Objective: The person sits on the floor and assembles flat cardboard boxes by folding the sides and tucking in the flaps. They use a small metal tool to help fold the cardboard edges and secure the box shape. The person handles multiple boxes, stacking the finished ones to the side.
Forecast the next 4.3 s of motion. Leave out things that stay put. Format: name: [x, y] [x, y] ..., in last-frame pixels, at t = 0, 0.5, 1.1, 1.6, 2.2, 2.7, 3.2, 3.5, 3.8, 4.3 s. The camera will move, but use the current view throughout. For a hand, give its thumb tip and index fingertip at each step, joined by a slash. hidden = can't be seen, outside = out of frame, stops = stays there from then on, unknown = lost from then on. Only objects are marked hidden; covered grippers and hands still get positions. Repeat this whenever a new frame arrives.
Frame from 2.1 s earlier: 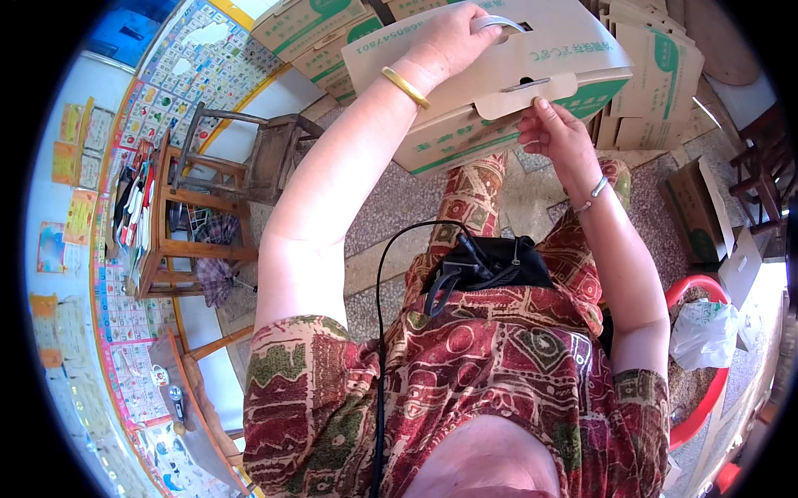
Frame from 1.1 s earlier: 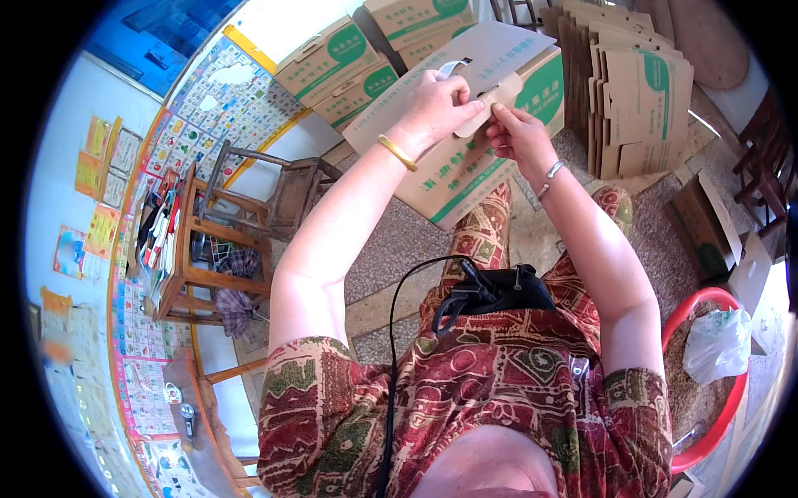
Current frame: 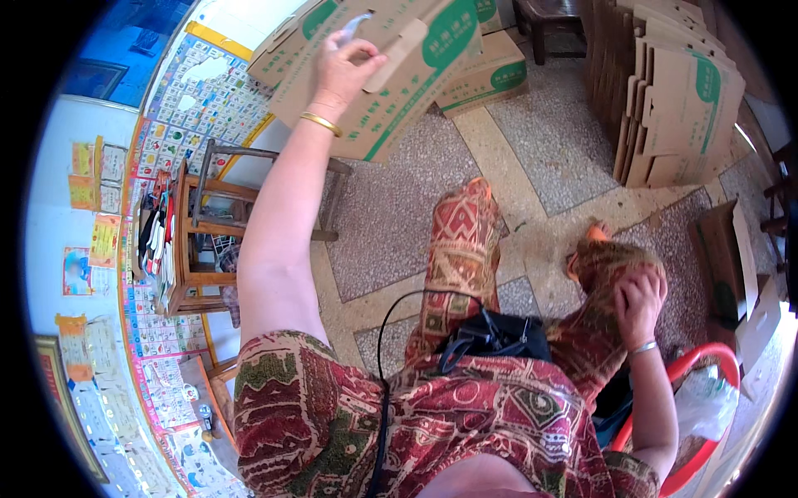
assembled cardboard box with white handle: [387, 75] [457, 69] [466, 54] [461, 55] [470, 44] stops
foldable cardboard box with green print: [688, 115] [688, 115] [688, 115] [688, 115] [688, 115] [688, 115] [688, 115] [688, 115] [700, 134] [696, 144]
left hand: [382, 60]/[371, 55] [463, 76]/[458, 70] [451, 37]/[454, 29] [444, 41]/[447, 29] [529, 121]/[526, 105] [547, 137]/[554, 141] [564, 141]/[568, 143] [574, 146]/[577, 148] [577, 156]/[580, 156] [568, 161]/[570, 161]
right hand: [621, 290]/[624, 285] [625, 336]/[629, 330] [628, 325]/[633, 316] [628, 323]/[632, 316] [625, 285]/[629, 281] [620, 264]/[625, 262] [627, 248]/[628, 239] [671, 137]/[677, 121] [689, 110]/[711, 117] [711, 139]/[710, 155]

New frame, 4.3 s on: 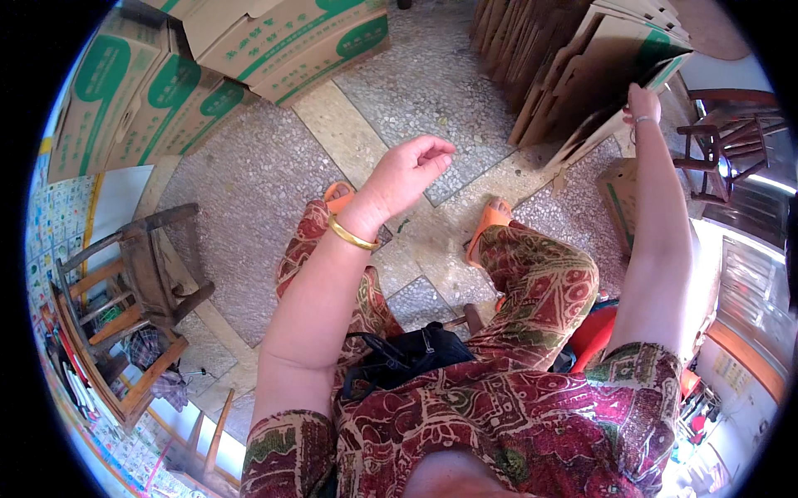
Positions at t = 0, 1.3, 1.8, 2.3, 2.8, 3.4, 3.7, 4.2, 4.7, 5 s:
foldable cardboard box with green print: [617, 100] [612, 365] [497, 490] [453, 413] [482, 410] [472, 315] [459, 402] [505, 496] [378, 424] [444, 343]
left hand: [448, 160]/[450, 152] [426, 294]/[424, 239] [111, 304]/[77, 223] [138, 302]/[144, 233] [151, 302]/[153, 261] [209, 478]/[210, 364] [219, 476]/[234, 391] outside outside [489, 407]/[478, 389]
right hand: [632, 87]/[627, 101] [669, 340]/[670, 325] [616, 382]/[636, 374] [627, 333]/[634, 318] [620, 324]/[629, 309] [630, 220]/[625, 204] [615, 279]/[597, 261] [622, 259]/[608, 234] [543, 217]/[541, 194] [535, 253]/[543, 223]

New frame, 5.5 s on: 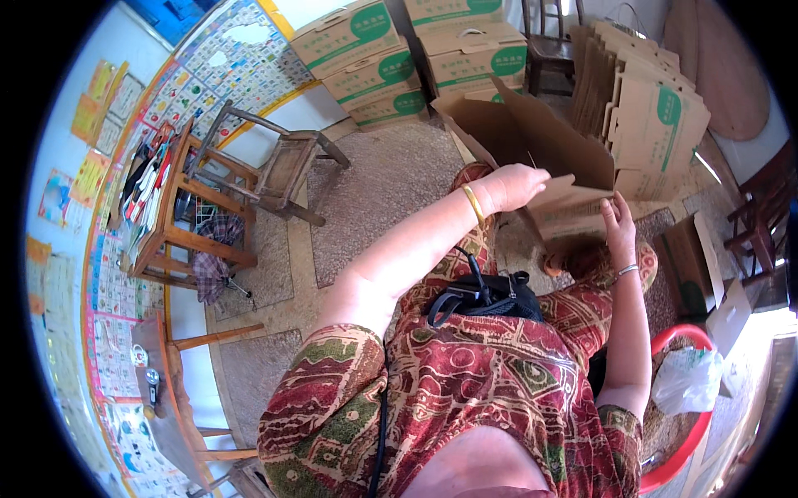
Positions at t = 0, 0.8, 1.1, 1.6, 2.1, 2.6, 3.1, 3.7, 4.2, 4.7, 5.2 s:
foldable cardboard box with green print: [534, 156] [539, 163] [537, 182] [531, 175] [538, 180] [548, 172] [550, 164] [550, 162] [548, 177] [547, 192] [538, 211]
left hand: [543, 190]/[541, 185] [546, 187]/[548, 182] [534, 219]/[533, 216] [537, 220]/[537, 216] [548, 226]/[551, 217] [567, 267]/[579, 251] [540, 200]/[554, 184] [510, 162]/[501, 141] [536, 190]/[518, 178] [550, 201]/[531, 190] [557, 220]/[535, 214]
right hand: [603, 201]/[613, 194] [596, 201]/[601, 210] [581, 238]/[582, 238] [585, 230]/[587, 230] [603, 222]/[604, 217] [641, 241]/[642, 232] [659, 238]/[661, 228] [656, 231]/[660, 221] [626, 199]/[628, 191] [631, 207]/[632, 204] [626, 218]/[629, 218]

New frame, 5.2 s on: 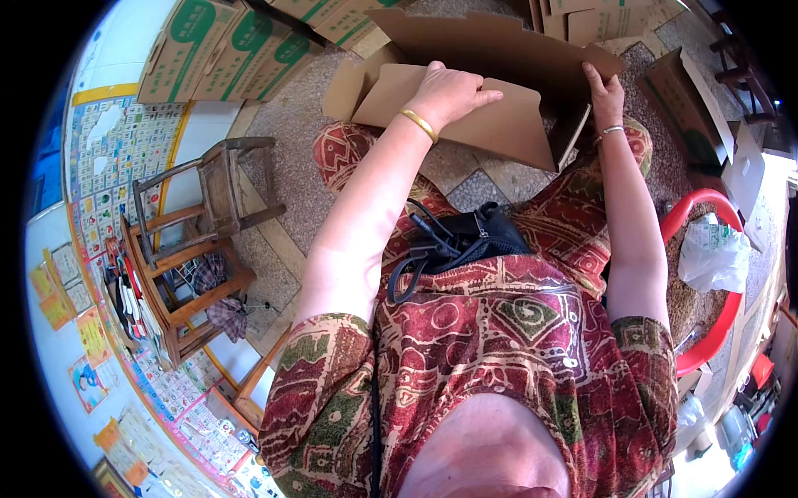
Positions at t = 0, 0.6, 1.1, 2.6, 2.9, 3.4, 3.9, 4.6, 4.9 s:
foldable cardboard box with green print: [474, 93] [485, 97] [494, 91] [462, 81] [466, 83] [463, 82] [465, 77] [464, 78] [469, 96]
left hand: [498, 98]/[471, 99] [510, 102]/[485, 101] [518, 95]/[497, 95] [479, 84]/[471, 65] [419, 73]/[417, 54] [358, 92]/[335, 77] [354, 85]/[351, 86] [361, 88]/[356, 89] [360, 89]/[356, 89]
right hand: [584, 65]/[587, 62] [595, 70]/[603, 69] [603, 146]/[615, 130] [533, 133]/[539, 93] [533, 129]/[539, 90] [540, 124]/[545, 86] [544, 118]/[552, 81] [523, 104]/[515, 91] [520, 155]/[511, 144]

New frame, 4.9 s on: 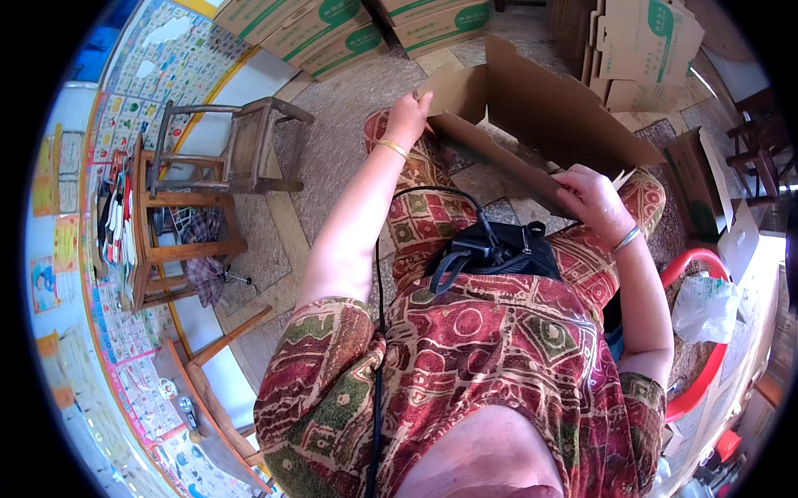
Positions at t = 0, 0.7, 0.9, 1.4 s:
right hand: [564, 194]/[559, 182] [583, 206]/[585, 201] [590, 178]/[595, 191] [591, 163]/[593, 168]

